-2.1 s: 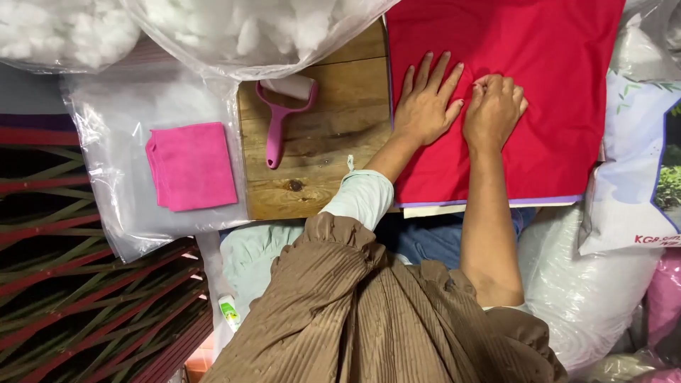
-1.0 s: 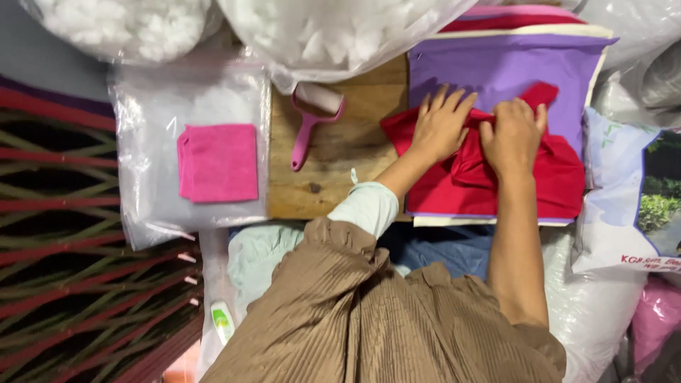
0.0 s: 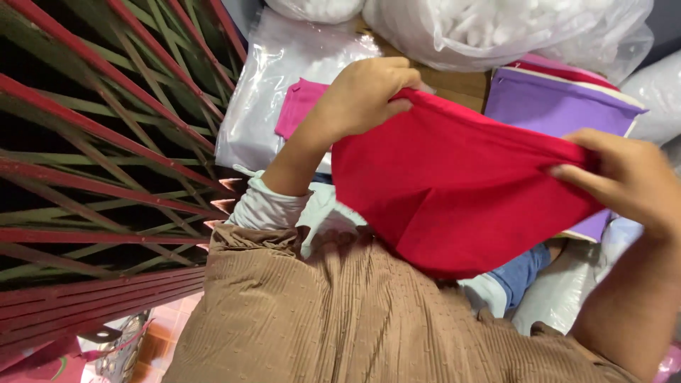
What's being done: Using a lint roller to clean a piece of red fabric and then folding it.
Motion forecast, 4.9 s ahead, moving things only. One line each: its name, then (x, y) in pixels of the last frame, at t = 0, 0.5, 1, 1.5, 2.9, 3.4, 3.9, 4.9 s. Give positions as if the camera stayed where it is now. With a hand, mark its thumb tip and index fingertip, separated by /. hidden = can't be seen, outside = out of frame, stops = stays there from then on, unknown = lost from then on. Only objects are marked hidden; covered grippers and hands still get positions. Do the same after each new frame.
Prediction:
red fabric cover: (452, 186) (423, 168) (424, 152) (426, 132) (423, 114) (423, 114) (421, 123) (419, 124)
pink lint roller: (407, 96) (407, 96) (407, 96) (407, 96) (395, 68) (370, 54) (454, 123) (415, 149)
left hand: (404, 103)/(421, 93) (415, 135)/(414, 135) (423, 151)/(416, 125) (425, 110)/(417, 88) (385, 76)/(387, 76) (369, 94)/(367, 72) (404, 129)/(405, 108) (391, 156)/(391, 123)
right hand: (555, 173)/(559, 158) (461, 150)/(467, 135) (431, 142)/(445, 125) (434, 102)/(448, 88) (394, 76)/(394, 84) (371, 73)/(374, 67) (457, 138)/(467, 126) (468, 167)/(474, 155)

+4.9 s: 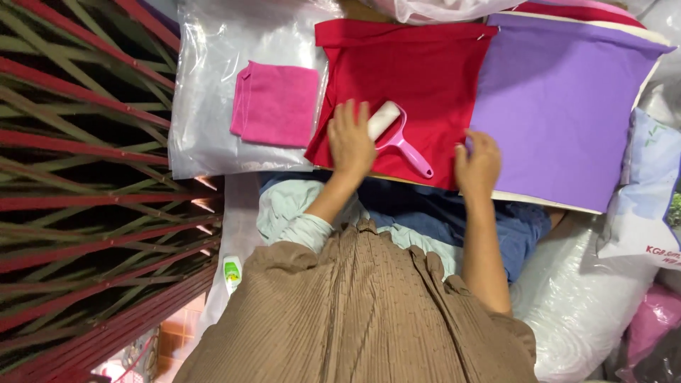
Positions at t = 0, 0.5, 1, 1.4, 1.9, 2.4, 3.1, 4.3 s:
red fabric cover: (399, 98) (401, 96) (401, 96) (401, 96) (401, 96) (401, 96) (401, 96) (398, 121)
pink lint roller: (396, 136) (396, 136) (392, 133) (396, 132) (413, 141) (411, 157) (458, 167) (468, 123)
fabric stack with purple top: (559, 112) (562, 112) (568, 105) (565, 96) stops
left hand: (370, 141)/(365, 103) (515, 151)/(514, 124) (418, 124)/(425, 115) (353, 131)/(350, 107) (379, 132)/(370, 105) (372, 132)/(367, 106) (362, 140)/(361, 115) (374, 150)/(367, 121)
right hand: (459, 145)/(465, 130) (515, 147)/(524, 122) (503, 143)/(525, 124) (405, 150)/(416, 137) (428, 158)/(435, 143) (431, 173)/(430, 155) (474, 180)/(477, 162) (489, 132)/(490, 116)

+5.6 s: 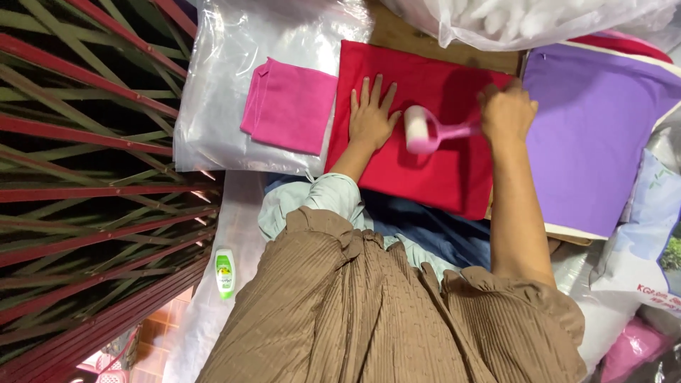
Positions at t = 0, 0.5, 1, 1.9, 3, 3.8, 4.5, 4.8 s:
pink lint roller: (434, 131) (422, 151) (438, 129) (501, 85) (453, 152) (484, 168) (430, 195) (488, 210)
left hand: (400, 110)/(394, 85) (399, 111)/(393, 82) (396, 122)/(389, 93) (389, 103)/(398, 80) (393, 151)/(387, 125) (400, 138)/(399, 115) (389, 160)/(381, 132) (384, 167)/(376, 138)
right hand: (480, 95)/(489, 92) (453, 162)/(457, 148) (457, 156)/(457, 144) (521, 98)/(537, 97) (478, 175)/(480, 155) (506, 188)/(510, 170) (453, 214)/(456, 193) (511, 229)/(516, 211)

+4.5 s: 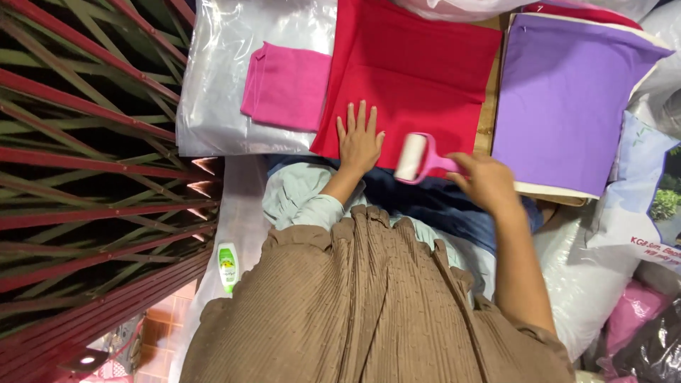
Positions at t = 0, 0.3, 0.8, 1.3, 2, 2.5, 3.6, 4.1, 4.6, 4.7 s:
red fabric cover: (410, 90) (408, 93) (409, 98) (409, 103) (410, 102) (411, 104) (410, 99) (411, 91) stops
pink lint roller: (426, 160) (482, 171) (473, 163) (464, 137) (491, 114) (505, 106) (494, 107) (497, 129) (488, 155) (449, 150)
left hand: (384, 133)/(374, 107) (380, 141)/(370, 112) (378, 164)/(370, 135) (377, 179)/(366, 151) (391, 126)/(386, 99) (374, 130)/(367, 109) (387, 94)/(378, 66) (392, 112)/(390, 89) (371, 129)/(369, 104) (381, 128)/(377, 100)
right hand: (449, 175)/(450, 156) (505, 186)/(508, 170) (490, 177)/(498, 164) (489, 148)/(489, 133) (515, 126)/(519, 111) (529, 118)/(532, 105) (515, 123)/(522, 107) (520, 145)/(525, 126) (512, 172)/(513, 154) (475, 167)/(475, 147)

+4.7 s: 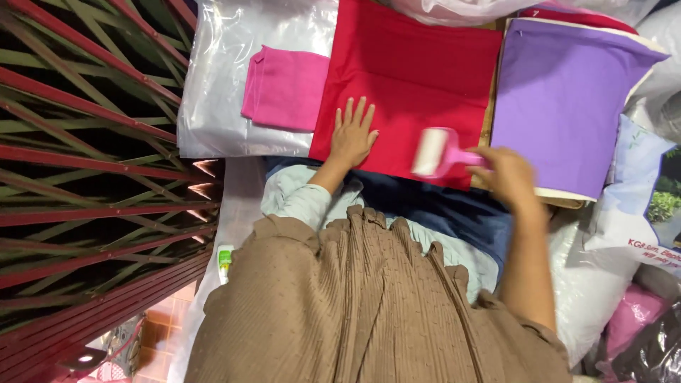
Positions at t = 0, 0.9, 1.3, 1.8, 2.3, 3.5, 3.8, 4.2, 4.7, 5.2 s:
red fabric cover: (406, 94) (402, 110) (403, 113) (402, 105) (405, 128) (397, 131) (438, 136) (456, 179) (418, 134) (424, 94)
pink lint roller: (445, 154) (503, 135) (483, 115) (487, 83) (518, 97) stops
left hand: (377, 132)/(374, 105) (373, 153)/(362, 142) (383, 110)/(377, 80) (387, 78)/(382, 51) (394, 113)/(381, 86) (451, 131)/(448, 132) (444, 74)/(430, 76) (317, 115)/(299, 124) (317, 29)/(326, 24) (355, 16)/outside
right hand: (470, 171)/(470, 151) (526, 147)/(530, 133) (500, 123)/(504, 117) (504, 101)/(507, 90) (498, 143)/(504, 114) (469, 180)/(470, 183) (526, 182)/(532, 180) (643, 215)/(637, 217) (564, 76)/(564, 68) (529, 49)/(528, 35)

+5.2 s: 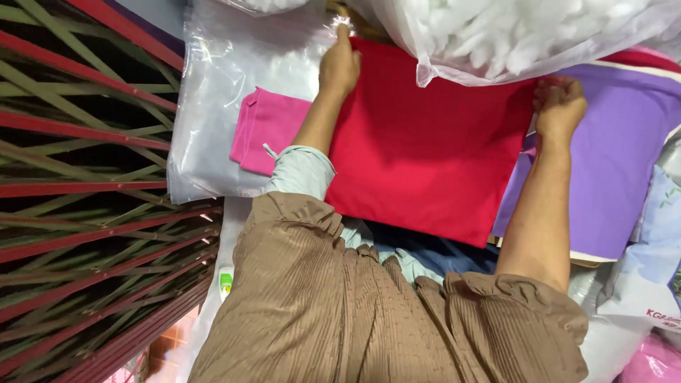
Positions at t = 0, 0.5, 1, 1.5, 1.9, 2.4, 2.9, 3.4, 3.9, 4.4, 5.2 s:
red fabric cover: (428, 144) (420, 139) (419, 141) (419, 141) (419, 141) (419, 141) (419, 141) (416, 150) (410, 147) (410, 144) (415, 140)
pink lint roller: (529, 152) (529, 152) (546, 135) (487, 149) (411, 171) (406, 212) (419, 225) (425, 196) (411, 164) (458, 139) (527, 110)
left hand: (354, 53)/(346, 32) (404, 149)/(399, 115) (365, 141)/(351, 109) (361, 141)/(351, 112) (376, 172)/(369, 143) (379, 177)/(369, 151) (383, 182)/(373, 153) (381, 203)/(372, 173) (373, 163)/(364, 140) (387, 135)/(382, 111) (401, 107)/(400, 79)
right hand: (553, 95)/(554, 80) (441, 169)/(442, 152) (560, 173)/(576, 160) (512, 164)/(513, 141) (443, 186)/(438, 167) (436, 228)/(431, 209) (449, 244)/(445, 225) (453, 217)/(452, 196) (440, 181)/(439, 159) (488, 156)/(487, 133) (551, 117)/(563, 106)

